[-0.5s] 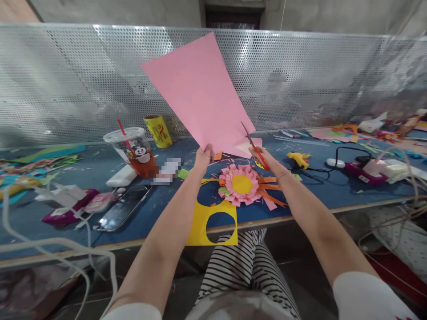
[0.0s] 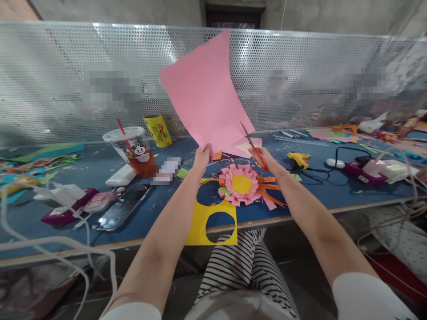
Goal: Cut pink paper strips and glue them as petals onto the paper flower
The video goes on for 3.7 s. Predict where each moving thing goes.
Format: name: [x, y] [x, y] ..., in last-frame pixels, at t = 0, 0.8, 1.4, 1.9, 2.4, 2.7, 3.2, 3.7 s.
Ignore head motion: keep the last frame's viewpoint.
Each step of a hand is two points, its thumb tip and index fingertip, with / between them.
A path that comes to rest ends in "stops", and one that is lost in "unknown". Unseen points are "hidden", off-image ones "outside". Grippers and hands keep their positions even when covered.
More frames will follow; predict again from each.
large pink paper sheet: [207, 98] [224, 134] [221, 136] [215, 120] [217, 115] [215, 113] [213, 110] [218, 107]
left hand: [210, 145]/[210, 151] [214, 151]/[212, 154] [216, 155]/[213, 156] [213, 149]/[212, 152] stops

